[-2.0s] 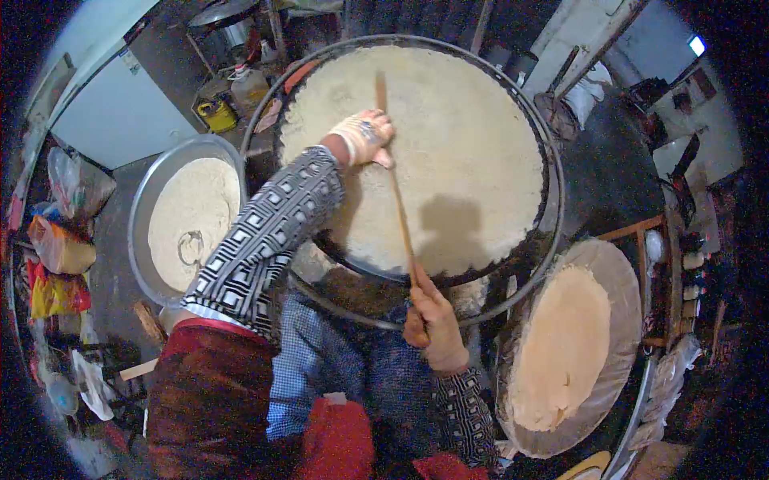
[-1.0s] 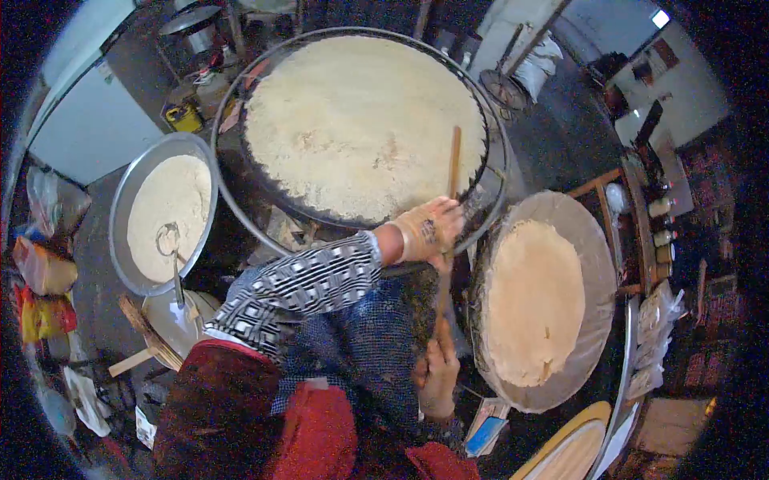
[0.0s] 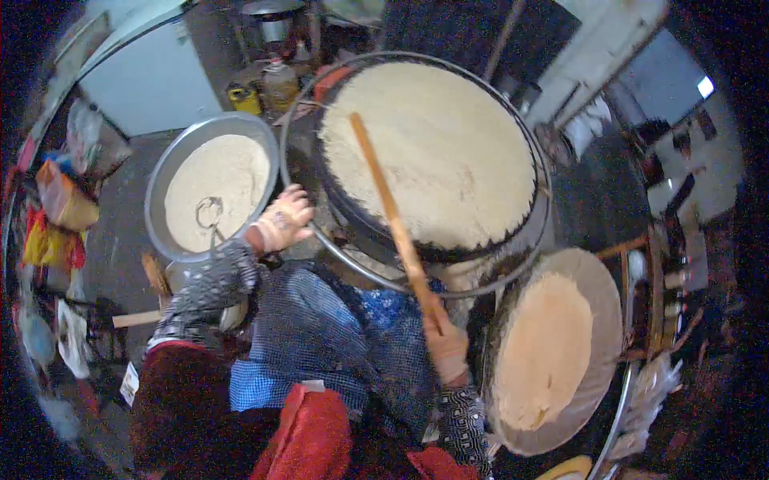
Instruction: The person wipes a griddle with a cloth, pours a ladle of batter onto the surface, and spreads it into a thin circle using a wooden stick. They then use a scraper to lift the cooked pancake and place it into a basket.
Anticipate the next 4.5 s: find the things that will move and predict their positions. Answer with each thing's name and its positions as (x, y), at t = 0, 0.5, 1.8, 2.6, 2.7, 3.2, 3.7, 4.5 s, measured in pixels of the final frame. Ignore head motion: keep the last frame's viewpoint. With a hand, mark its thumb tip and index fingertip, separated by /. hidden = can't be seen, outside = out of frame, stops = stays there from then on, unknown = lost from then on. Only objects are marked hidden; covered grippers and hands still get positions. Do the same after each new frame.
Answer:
flat wooden spreading stick: (394, 222) (355, 224) hidden (195, 330) stops
blue scraper: hidden hidden (500, 458) (447, 329) (398, 259) (380, 197) (376, 216) (378, 231)
round rotating griddle with ring rail: (425, 163) (397, 158) (469, 188) (423, 161) (423, 161) (421, 158) (413, 155) (416, 166)
left hand: (312, 235)/(313, 215) (400, 303)/(395, 295) (410, 287)/(402, 277) (367, 369)/(371, 360) (352, 350)/(353, 342) (283, 145)/(296, 134) (338, 261)/(334, 263) (322, 310)/(316, 276)
right hand: (430, 319)/(438, 300) (406, 329)/(410, 311) (471, 447)/(486, 460) (456, 350)/(456, 336) (431, 284)/(427, 269) (418, 238)/(417, 229) (419, 235)/(417, 228) (425, 239)/(420, 228)

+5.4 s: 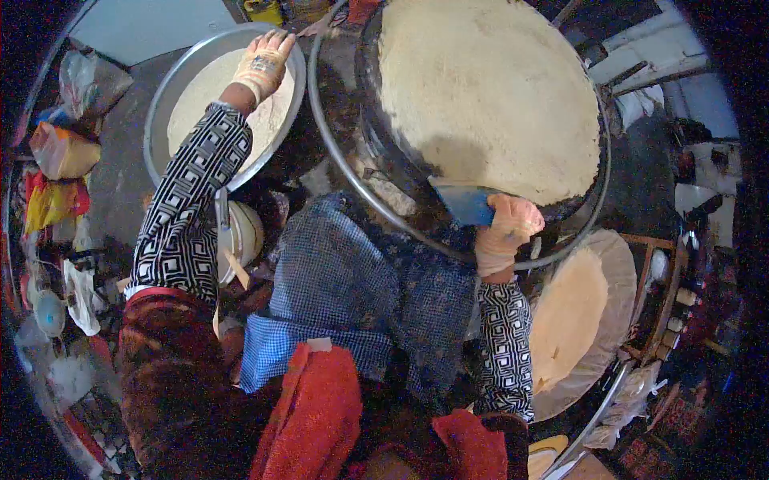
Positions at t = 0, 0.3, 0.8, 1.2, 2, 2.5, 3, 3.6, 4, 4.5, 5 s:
blue scraper: (469, 204) (481, 189) (484, 197) (444, 157) (429, 136) (450, 138) (446, 141) (448, 141) (462, 140) (468, 139) (483, 135)
large thin pancake: (488, 96) (487, 92) (504, 84) (508, 77) (513, 81) (527, 98) (526, 98) (545, 123) (554, 138) (554, 140) (564, 147)
round rotating griddle with ring rail: (478, 108) (478, 104) (503, 96) (498, 97) (495, 100) (500, 127) (500, 127) (500, 127) (504, 148) (503, 158) (503, 158)
left hand: (277, 64)/(293, 35) (313, 51)/(329, 44) (422, 265)/(419, 255) (368, 310)/(375, 285) (337, 184)/(338, 155) (453, 374)/(469, 355) (303, 146)/(307, 105) (461, 369)/(469, 358) (321, 183)/(326, 152) (427, 389)/(429, 368) (363, 356)/(351, 327)
right hand: (490, 208)/(493, 201) (486, 210)/(491, 201) (488, 189)/(488, 180) (472, 172)/(467, 159) (455, 158)/(454, 148) (464, 151)/(468, 139) (465, 153)/(466, 140) (463, 149)/(463, 141) (466, 148)/(467, 140) (470, 144)/(471, 140) (484, 134)/(487, 125)

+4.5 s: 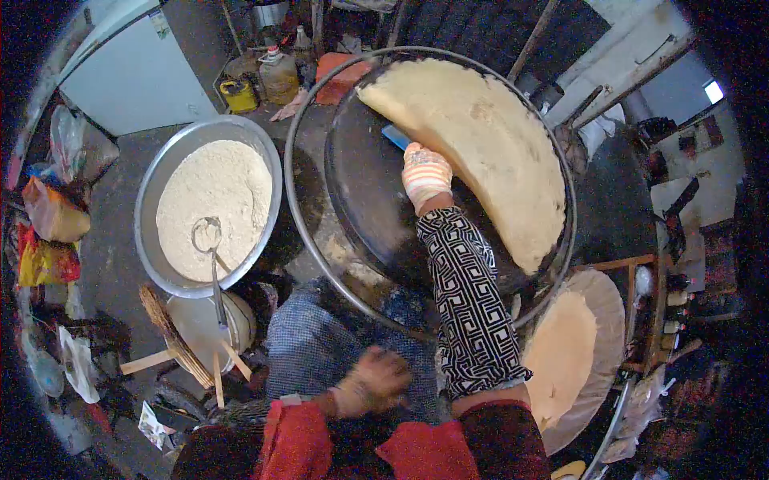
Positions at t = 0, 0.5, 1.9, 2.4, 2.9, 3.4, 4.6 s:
blue scraper: (398, 138) (412, 135) (469, 392) (481, 437) stops
large thin pancake: (481, 139) (491, 145) (521, 205) (521, 205) (456, 119) (460, 159) (561, 345)
round rotating griddle with ring rail: (445, 175) (445, 175) (445, 175) (445, 175) (445, 175) (445, 175) (456, 149)
left hand: (397, 392)/(398, 371) (334, 364)/(322, 335) (333, 351)/(328, 325) (378, 317)/(391, 288) (426, 120)/(415, 92) (427, 179)/(429, 146) (329, 201)/(329, 173)
right hand: (414, 157)/(416, 155) (426, 149)/(429, 143) (468, 409)/(476, 399) (468, 440)/(477, 445) (470, 405)/(480, 405) (519, 266)/(502, 261) (530, 347)/(535, 348)

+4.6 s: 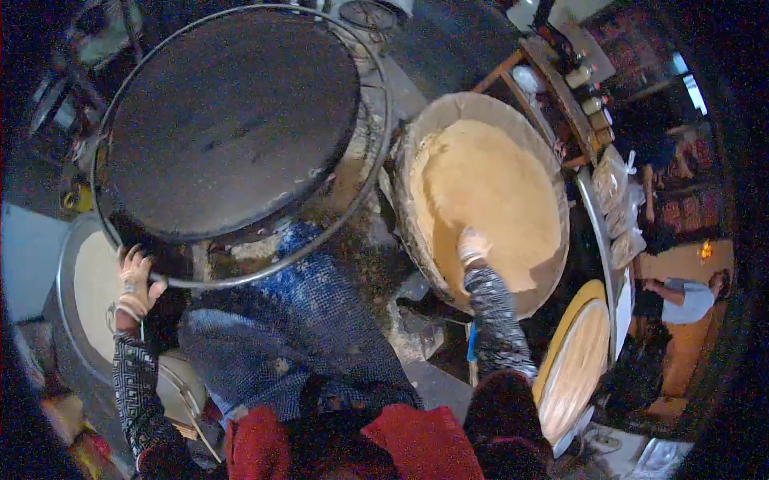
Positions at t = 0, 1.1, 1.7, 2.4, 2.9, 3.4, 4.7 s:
large thin pancake: (490, 206) (470, 215) stops
round rotating griddle with ring rail: (231, 127) (221, 115) stops
left hand: (168, 284)/(151, 261) (356, 393)/(374, 359) (312, 470)/(325, 439) (270, 389)/(275, 365) (281, 443)/(284, 417) (303, 461)/(310, 438) (283, 389)/(272, 384)
right hand: (459, 234)/(465, 228) (505, 270)/(506, 263) (517, 413)/(493, 406) (352, 423)/(339, 406) (345, 433)/(331, 422) outside/(339, 476) (265, 345)/(269, 334)

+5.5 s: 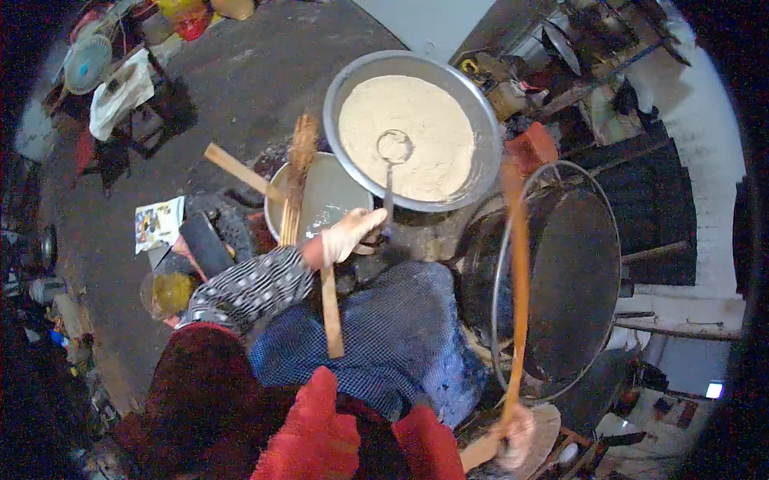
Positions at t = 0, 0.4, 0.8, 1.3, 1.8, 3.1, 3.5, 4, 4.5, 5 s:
curved wooden spreading stick: (519, 300) (523, 339) (531, 356) (525, 339) (577, 278) (571, 346) (577, 370) (578, 389) (547, 333) (553, 330)
metal ladle with blue handle: (389, 178) (396, 179) (440, 158) (438, 201) (380, 195) (515, 234) (562, 328) (610, 271) (378, 169) (382, 182)
left hand: (383, 213)/(381, 225) (400, 208)/(396, 212) (439, 181)/(432, 171) (433, 223)/(431, 220) (380, 209)/(378, 219) (512, 268)/(512, 263) (533, 315)/(555, 322) (549, 304)/(573, 290) (365, 207)/(375, 183) (489, 378)/(499, 360)
right hand: (513, 420)/(510, 404) (457, 389)/(448, 390) (455, 412)/(447, 412) (460, 385)/(455, 382) (510, 325)/(511, 328) (512, 362)/(510, 365) (524, 377)/(523, 382) (535, 390)/(534, 387) (516, 383)/(515, 386) (524, 380)/(522, 385)

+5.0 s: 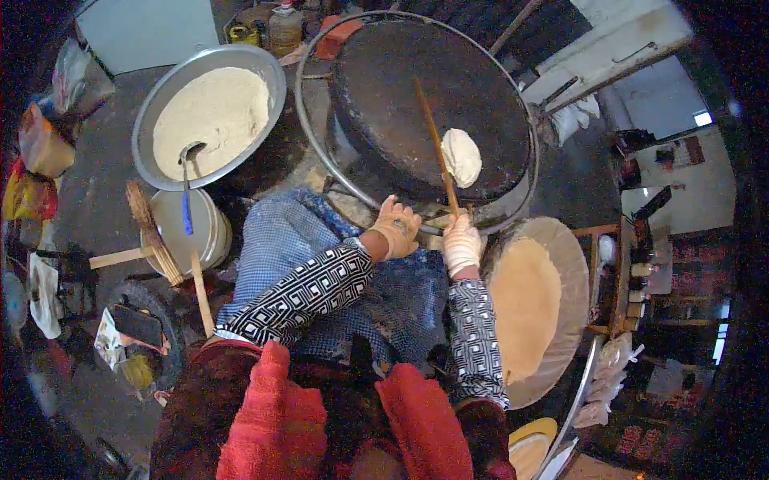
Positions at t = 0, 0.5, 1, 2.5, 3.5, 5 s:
curved wooden spreading stick: (437, 150) (445, 151) (458, 151) (438, 154) (474, 152) (478, 155)
left hand: (412, 243)/(408, 219) (410, 245)/(400, 218) (401, 230)/(385, 208) (384, 202)/(378, 183) (384, 213)/(365, 197) (374, 206)/(363, 186)
right hand: (456, 217)/(462, 224) (461, 216)/(467, 224) (463, 214)/(468, 224) (460, 221)/(466, 225) (473, 209)/(480, 217) (474, 212)/(477, 218)

